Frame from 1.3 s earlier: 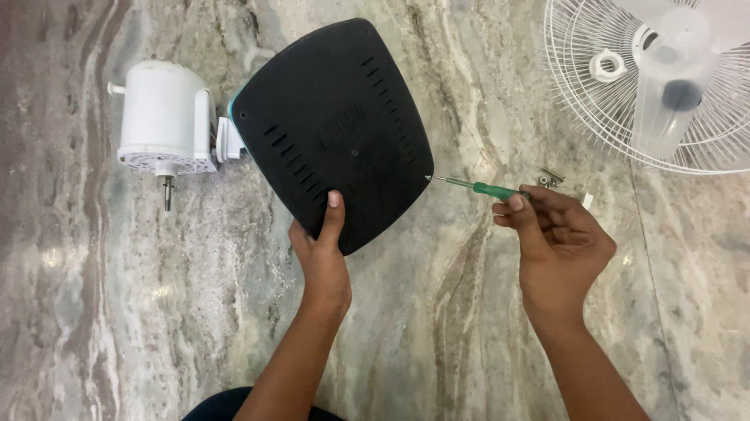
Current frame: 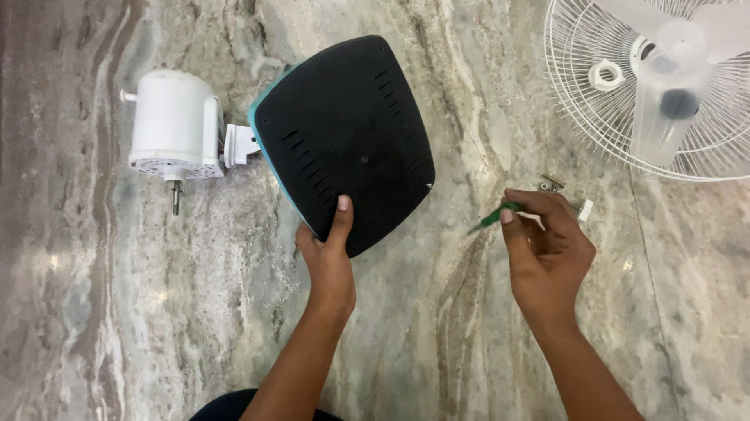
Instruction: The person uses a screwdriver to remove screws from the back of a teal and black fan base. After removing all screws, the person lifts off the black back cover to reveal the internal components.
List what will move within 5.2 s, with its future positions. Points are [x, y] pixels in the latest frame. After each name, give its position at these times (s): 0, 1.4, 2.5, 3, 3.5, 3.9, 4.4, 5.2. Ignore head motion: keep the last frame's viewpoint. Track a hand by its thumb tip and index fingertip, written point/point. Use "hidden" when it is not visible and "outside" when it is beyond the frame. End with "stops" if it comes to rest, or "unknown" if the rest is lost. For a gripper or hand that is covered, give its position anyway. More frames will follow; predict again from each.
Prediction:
green-handled screwdriver: [495, 216] [455, 199] [539, 225] [546, 220] [532, 226] [542, 210] [554, 206] [369, 157]
black base cover: [347, 143] [349, 150] [362, 152] [364, 153] [353, 158] [359, 201] [360, 180] [400, 251]
teal fan base: [258, 129] [275, 137] [296, 127] [296, 130] [278, 138] [283, 143] [331, 91] [331, 223]
small metal screw: [429, 185] [425, 187] [508, 210] [510, 213] [501, 209] hidden hidden hidden
left hand: [345, 199]/[340, 194] [348, 200]/[350, 197] [360, 201]/[357, 198] [360, 202]/[356, 201] [356, 205]/[329, 186] [340, 178]/[247, 117] [366, 155]/[339, 82] [374, 272]/[325, 212]
right hand: [505, 213]/[504, 197] [429, 193]/[427, 184] [511, 213]/[514, 206] [519, 204]/[516, 196] [531, 207]/[526, 175] [545, 197]/[556, 160] [562, 185]/[572, 150] [347, 153]/[350, 126]

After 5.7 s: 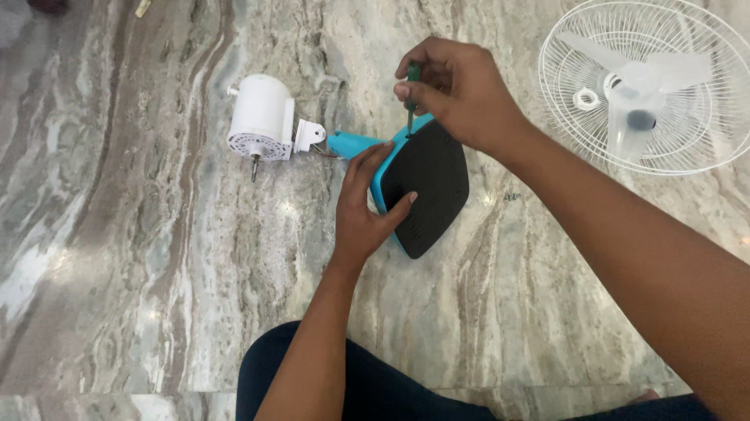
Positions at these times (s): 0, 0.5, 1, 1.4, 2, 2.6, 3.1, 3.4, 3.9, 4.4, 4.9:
green-handled screwdriver: [411, 98] [417, 102] [433, 99] [432, 107] [434, 113] [454, 107] [605, 203] [612, 192] [601, 191] [607, 185] [605, 180]
black base cover: [425, 187] [423, 179] [427, 175] [427, 174] [426, 173] [430, 168] [438, 180] [439, 183] [449, 189] [518, 210] [548, 73]
teal fan base: [382, 167] [379, 157] [383, 150] [382, 147] [379, 149] [416, 102] [428, 107] [431, 195] stops
left hand: [411, 193]/[387, 143] [413, 185]/[390, 134] [415, 181]/[389, 128] [415, 180]/[389, 127] [413, 177]/[387, 125] [414, 170]/[402, 110] [420, 154]/[408, 119] [419, 152]/[395, 128] [432, 168]/[412, 140] [518, 164]/[516, 135] [542, 34]/[564, 0]
right hand: [400, 88]/[402, 74] [414, 97]/[415, 88] [426, 114]/[425, 96] [435, 118]/[430, 102] [443, 124]/[434, 109] [471, 118]/[467, 98] [619, 205]/[620, 192] [635, 197]/[632, 185] [623, 191]/[618, 183] [628, 180]/[621, 177] [631, 176]/[624, 174]

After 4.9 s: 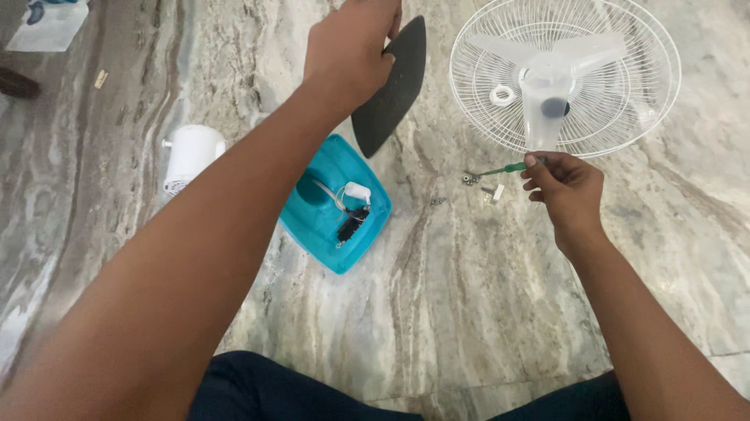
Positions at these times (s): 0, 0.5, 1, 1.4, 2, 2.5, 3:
green-handled screwdriver: [509, 168] [502, 165] [500, 164] [496, 169] [467, 191] [407, 221] [367, 226]
black base cover: [393, 88] [387, 102] [389, 117] [381, 124] stops
teal fan base: [334, 205] [334, 205] [334, 205] [334, 205] [326, 197] [320, 177] [299, 168]
left hand: [389, 54]/[388, 25] [400, 123]/[412, 114] [389, 136]/[374, 115] [286, 115]/[274, 114] [346, 240]/[327, 227] [318, 216]/[324, 214] [306, 216]/[313, 210]
right hand: [528, 160]/[527, 159] [519, 156]/[515, 155] [515, 157]/[513, 156] [510, 161]/[508, 161] [486, 188]/[484, 185] [419, 224]/[422, 221] [388, 240]/[384, 224]

